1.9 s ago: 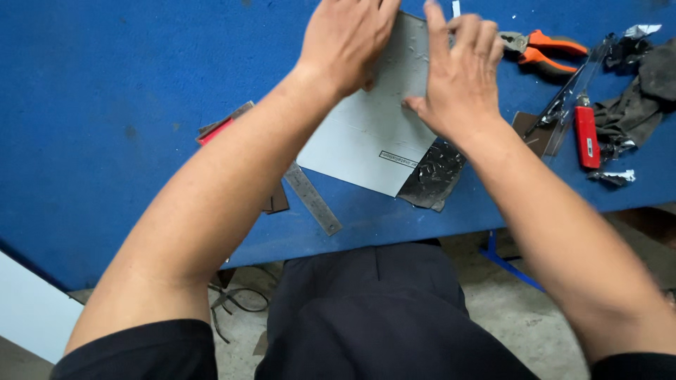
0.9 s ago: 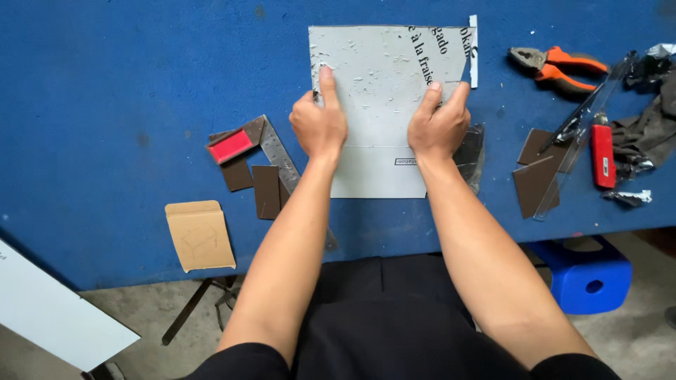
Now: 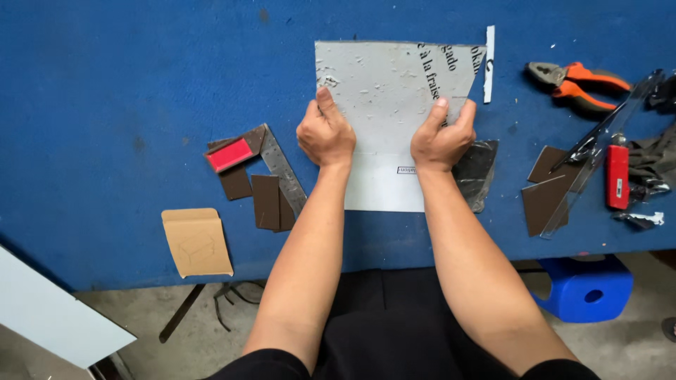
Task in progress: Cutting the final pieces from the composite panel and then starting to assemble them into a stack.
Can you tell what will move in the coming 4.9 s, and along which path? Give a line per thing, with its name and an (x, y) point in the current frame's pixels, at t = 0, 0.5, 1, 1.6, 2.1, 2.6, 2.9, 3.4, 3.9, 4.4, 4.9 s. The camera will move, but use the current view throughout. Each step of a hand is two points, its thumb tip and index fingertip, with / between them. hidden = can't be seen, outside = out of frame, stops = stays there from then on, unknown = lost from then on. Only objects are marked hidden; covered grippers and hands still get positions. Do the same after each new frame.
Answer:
large white panel piece with French lettering: (391, 95) (392, 112) (458, 71) (575, 106) outside stops
narrow white panel piece with black film flap: (384, 184) (386, 188) (382, 190) (385, 202) (402, 236) (426, 260) (470, 261) (502, 264) (442, 218) (431, 212) (405, 191)
left hand: (322, 90)/(332, 118) (320, 99)/(332, 124) (370, 100)/(360, 75) (417, 206)/(400, 178) (444, 229)/(406, 210) (478, 255)/(426, 232) (529, 265)/(478, 230) (540, 297)/(501, 227) (421, 235)/(407, 204) (403, 250)/(414, 203) (333, 222)/(288, 212)
right hand: (445, 101)/(450, 103) (450, 113)/(469, 103) (516, 104)/(512, 82) (566, 167)/(566, 144) outside/(670, 154) (577, 208)/(583, 188) (533, 232)/(504, 228) (505, 235)/(500, 255) (515, 181)/(512, 178) (496, 215)/(500, 191) (511, 217)/(514, 201)

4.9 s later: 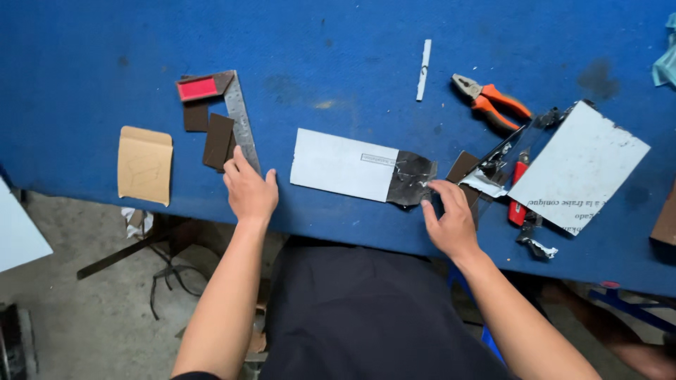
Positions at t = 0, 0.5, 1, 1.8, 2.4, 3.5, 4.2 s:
steel try square with red handle: (240, 120) (267, 121) (339, 135) (330, 126) (338, 131) (340, 127) (340, 127)
left hand: (273, 172)/(234, 146) (297, 152)/(291, 150) (307, 166)/(301, 159) (289, 158)/(269, 130) (296, 154)/(277, 135) stops
right hand: (425, 200)/(428, 184) (383, 211)/(383, 197) (394, 176)/(389, 167) (380, 144)/(384, 120) (341, 188)/(347, 171) (345, 192)/(367, 166) (346, 191)/(367, 164)

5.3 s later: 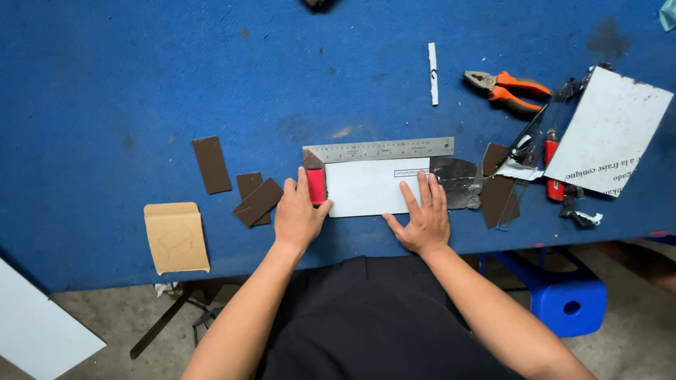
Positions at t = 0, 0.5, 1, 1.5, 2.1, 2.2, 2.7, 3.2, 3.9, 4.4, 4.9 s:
narrow white panel piece with black film flap: (378, 187) (379, 187) (378, 188) (377, 187) (373, 167) stops
steel try square with red handle: (361, 151) (361, 151) (360, 151) (342, 124) (342, 124) (343, 123) (306, 101) stops
clear plastic ruler: (533, 156) (533, 156) (533, 156) (533, 156) (533, 156) (533, 156) (536, 157) (587, 141) (374, 192) stops
left hand: (329, 205)/(299, 171) (331, 209)/(299, 170) (330, 206)/(300, 170) (338, 200)/(332, 153) (320, 174)/(314, 138) (312, 159)/(283, 121) (274, 119)/(258, 100) (338, 190)/(322, 167) (340, 208)/(341, 187) (341, 210)/(347, 181) (341, 212)/(348, 181)
right hand: (382, 214)/(400, 183) (383, 215)/(400, 184) (383, 215)/(400, 184) (410, 195)/(420, 178) (452, 159)/(457, 149) (491, 161)/(504, 155) (517, 186)/(547, 163) (615, 189)/(647, 173) (393, 216)/(390, 198) (394, 204)/(392, 188) (395, 203)/(394, 190)

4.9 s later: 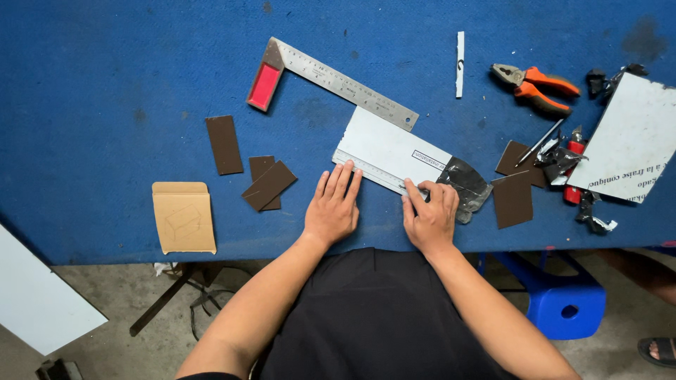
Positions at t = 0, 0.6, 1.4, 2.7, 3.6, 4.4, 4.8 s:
black pen: (540, 142) (540, 142) (541, 139) (397, 170) (396, 173) (395, 172) (422, 172)
left hand: (351, 201)/(361, 170) (353, 201)/(371, 175) (360, 198)/(378, 175) stops
right hand: (406, 196)/(406, 183) (407, 197)/(412, 185) (529, 143)/(540, 152) (378, 164)/(380, 165) (378, 163)/(381, 167) (378, 163)/(381, 167) (403, 164)/(404, 166)

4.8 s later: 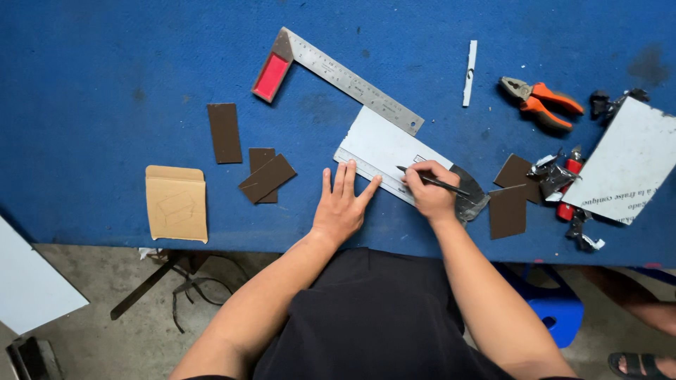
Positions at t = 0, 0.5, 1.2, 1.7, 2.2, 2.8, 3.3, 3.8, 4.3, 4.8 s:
black pen: (433, 182) (447, 193) (447, 197) (442, 199) (437, 198) (438, 197) (438, 197) (503, 199) (568, 173) hidden
right hand: (406, 168)/(406, 171) (420, 180)/(420, 179) (420, 181)/(421, 181) (416, 185)/(417, 185) (413, 184)/(415, 185) (412, 183)/(414, 186) (412, 184)/(414, 186) (497, 172)/(490, 174) (497, 199)/(522, 185) (420, 210)/(426, 197)

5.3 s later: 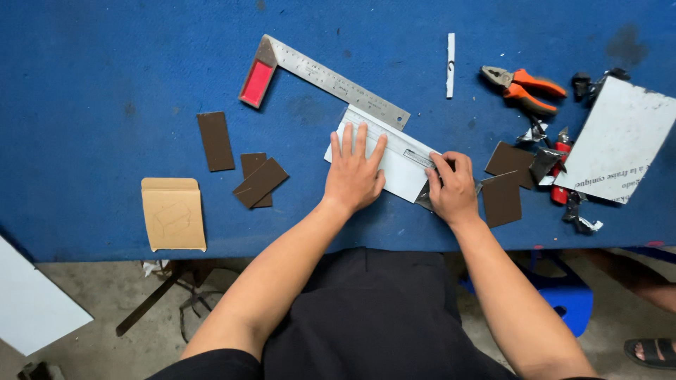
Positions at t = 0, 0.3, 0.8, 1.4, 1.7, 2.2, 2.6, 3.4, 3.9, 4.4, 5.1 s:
black pen: hidden hidden hidden hidden hidden hidden hidden hidden hidden (596, 123) (448, 131)
right hand: (428, 168)/(433, 155) (430, 168)/(433, 155) (432, 165)/(436, 152) (434, 169)/(447, 155) (436, 169)/(446, 158) (436, 169)/(444, 159) (436, 170)/(444, 158) (558, 147)/(577, 145) (538, 154)/(547, 145) (585, 135)/(585, 113) (427, 124)/(425, 117)

